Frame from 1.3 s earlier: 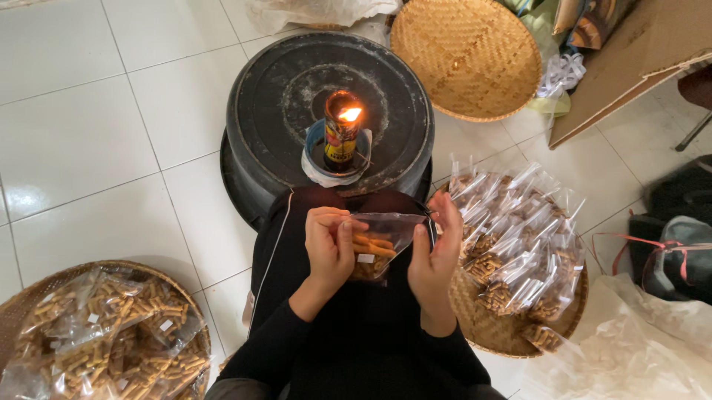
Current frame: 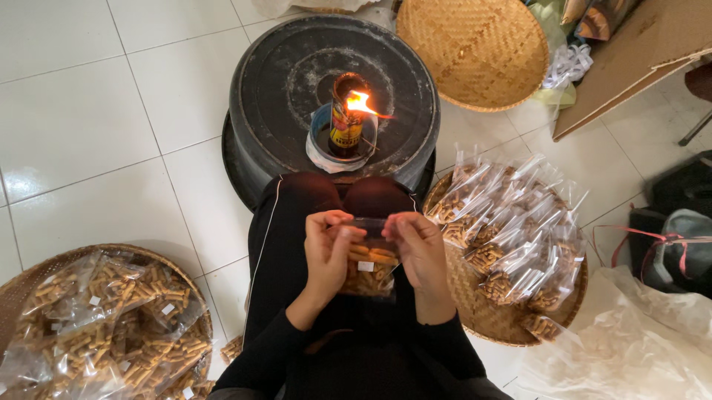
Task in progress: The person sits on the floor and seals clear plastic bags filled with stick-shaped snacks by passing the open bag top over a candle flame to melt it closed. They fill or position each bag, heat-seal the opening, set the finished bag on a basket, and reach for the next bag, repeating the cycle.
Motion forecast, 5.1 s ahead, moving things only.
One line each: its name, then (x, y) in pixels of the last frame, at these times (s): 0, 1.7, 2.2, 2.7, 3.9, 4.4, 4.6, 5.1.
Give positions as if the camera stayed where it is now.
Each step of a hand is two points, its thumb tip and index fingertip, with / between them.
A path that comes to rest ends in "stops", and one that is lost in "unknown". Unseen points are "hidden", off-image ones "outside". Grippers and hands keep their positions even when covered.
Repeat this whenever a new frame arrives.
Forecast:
clear plastic bag of stick snacks: (369, 262) (283, 286) hidden hidden hidden hidden hidden hidden
clear plastic bag of stick snacks: hidden hidden hidden (472, 216) (388, 258) (389, 248) (371, 245) (373, 236)
left hand: (351, 228)/(342, 217) (228, 280)/(239, 264) unknown
right hand: (404, 220)/(397, 216) (476, 247)/(452, 246) (472, 203)/(496, 187) (471, 192)/(471, 190) (423, 227)/(383, 195) (398, 208)/(359, 192) (400, 189)/(359, 182) (393, 188)/(354, 180)

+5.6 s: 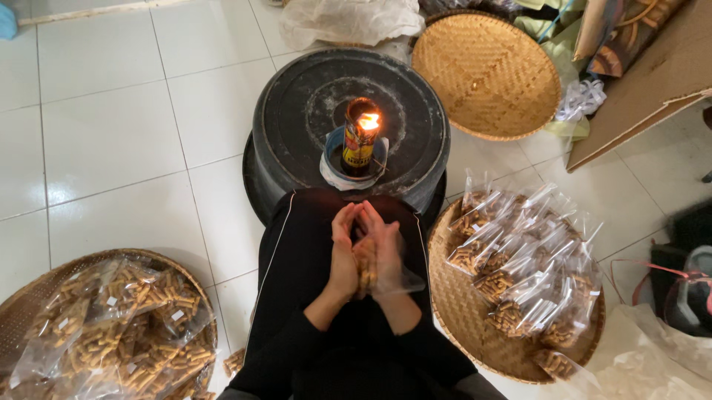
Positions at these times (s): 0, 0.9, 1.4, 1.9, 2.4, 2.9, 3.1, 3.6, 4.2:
clear plastic bag of stick snacks: (375, 264) (377, 286) (378, 221) (386, 215) (377, 228) (372, 241) stops
left hand: (337, 238)/(350, 206) (384, 266)/(371, 251) (343, 187)/(354, 192) (375, 224)/(370, 210) (373, 225)/(367, 208) (350, 210)/(350, 212) (348, 218)/(336, 206) (352, 227)/(356, 211) (360, 214)/(361, 210)
right hand: (399, 222)/(365, 202) (401, 227)/(357, 214) (373, 244)/(378, 221) (388, 237)/(390, 211) (393, 229)/(386, 208) (414, 210)/(408, 203) (413, 219)/(426, 206) (409, 227)/(411, 204) (406, 216)/(400, 205)

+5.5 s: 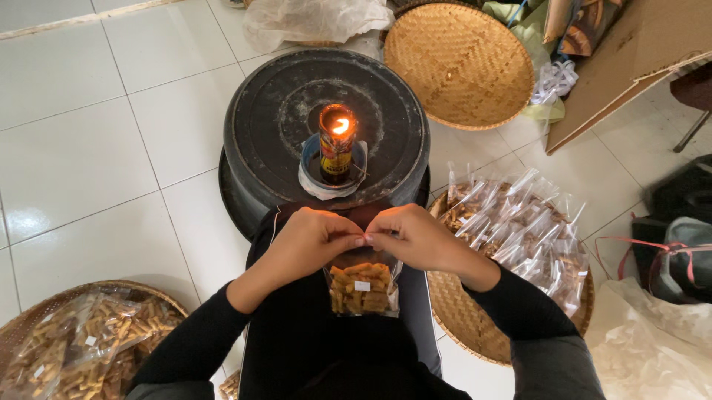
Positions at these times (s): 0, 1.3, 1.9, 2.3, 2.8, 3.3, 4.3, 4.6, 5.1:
clear plastic bag of stick snacks: (364, 281) (363, 303) (352, 266) (346, 244) (327, 214) (333, 203) (331, 200) stops
left hand: (362, 242)/(363, 235) (361, 287)/(354, 286) (342, 217)/(337, 218) (343, 195)/(341, 196) (317, 181)/(317, 185) (321, 166)/(320, 175) (321, 159)/(319, 169) stops
right hand: (369, 239)/(371, 239) (375, 282)/(380, 280) (374, 210)/(372, 215) (365, 189)/(354, 185) (345, 180)/(331, 182) (350, 164)/(345, 165) (355, 160)/(351, 162) stops

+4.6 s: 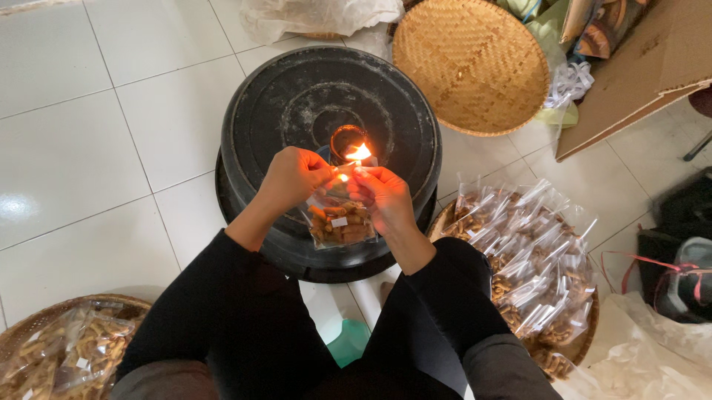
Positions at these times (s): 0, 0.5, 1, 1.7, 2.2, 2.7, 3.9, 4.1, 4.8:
clear plastic bag of stick snacks: (338, 213) (338, 211) (341, 207) (348, 202) (353, 200) (356, 200) (364, 197) (366, 196) (372, 195)
left hand: (328, 172)/(327, 182) (329, 170)/(325, 182) (329, 170)/(329, 179) (333, 168)/(333, 173) (333, 165)/(332, 170) (335, 164)/(332, 169) (334, 165)/(331, 169) (334, 164)/(333, 169) (335, 163)/(337, 168)
right hand: (364, 171)/(360, 173) (362, 171)/(358, 172) (367, 169)/(363, 171) (373, 164)/(370, 165) (380, 162)/(377, 162) (384, 161)/(380, 161) (391, 158)/(388, 158) (393, 155)/(389, 156) (401, 157)/(398, 157)

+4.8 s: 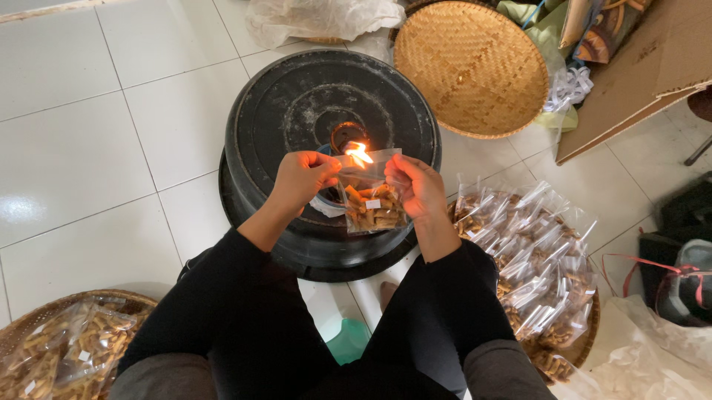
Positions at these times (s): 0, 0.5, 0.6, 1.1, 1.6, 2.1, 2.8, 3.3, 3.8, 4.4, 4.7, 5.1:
clear plastic bag of stick snacks: (373, 194) (377, 194) (378, 194) (382, 194) (387, 194) (393, 193) (387, 191) (378, 188) (367, 190) (355, 194) (361, 196) (367, 195)
left hand: (336, 162)/(338, 168) (339, 165)/(339, 170) (340, 165)/(340, 172) (343, 165)/(345, 171) (349, 164)/(352, 171) (357, 164)/(359, 169) (350, 163)/(352, 167) (340, 163)/(342, 166) (326, 170)/(329, 173) (303, 181)/(289, 165) outside/(326, 386) (341, 189)/(300, 155)
right hand: (401, 158)/(398, 158) (405, 158)/(404, 157) (406, 157)/(404, 157) (411, 157)/(409, 156) (417, 157)/(413, 157) (424, 157)/(420, 158) (418, 154)/(416, 153) (408, 150)/(406, 149) (396, 151)/(394, 152) (385, 159)/(381, 159) (391, 162)/(387, 162) (399, 160)/(396, 159)

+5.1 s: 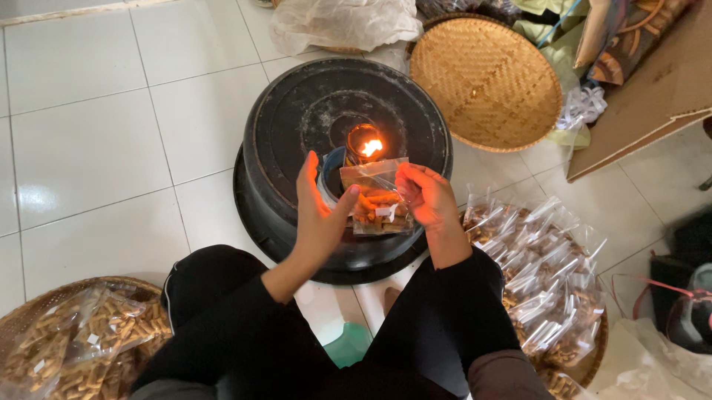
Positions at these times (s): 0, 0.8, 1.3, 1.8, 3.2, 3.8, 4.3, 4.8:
clear plastic bag of stick snacks: (377, 200) (387, 197) (398, 193) (397, 193) (367, 255) (370, 278) (377, 316) (371, 336)
left hand: (353, 190)/(315, 155) (354, 174)/(361, 177) (364, 166)/(372, 167) (362, 168)/(370, 167) (332, 240)/(335, 240) (339, 269)/(336, 266) (343, 282)/(348, 283) (361, 282)/(368, 281)
right hand: (410, 167)/(407, 166) (419, 162)/(417, 161) (433, 158)/(430, 157) (431, 157)/(429, 156) (425, 234)/(431, 214) (375, 304)/(386, 246) (411, 284)/(401, 269) (381, 284)/(375, 284)

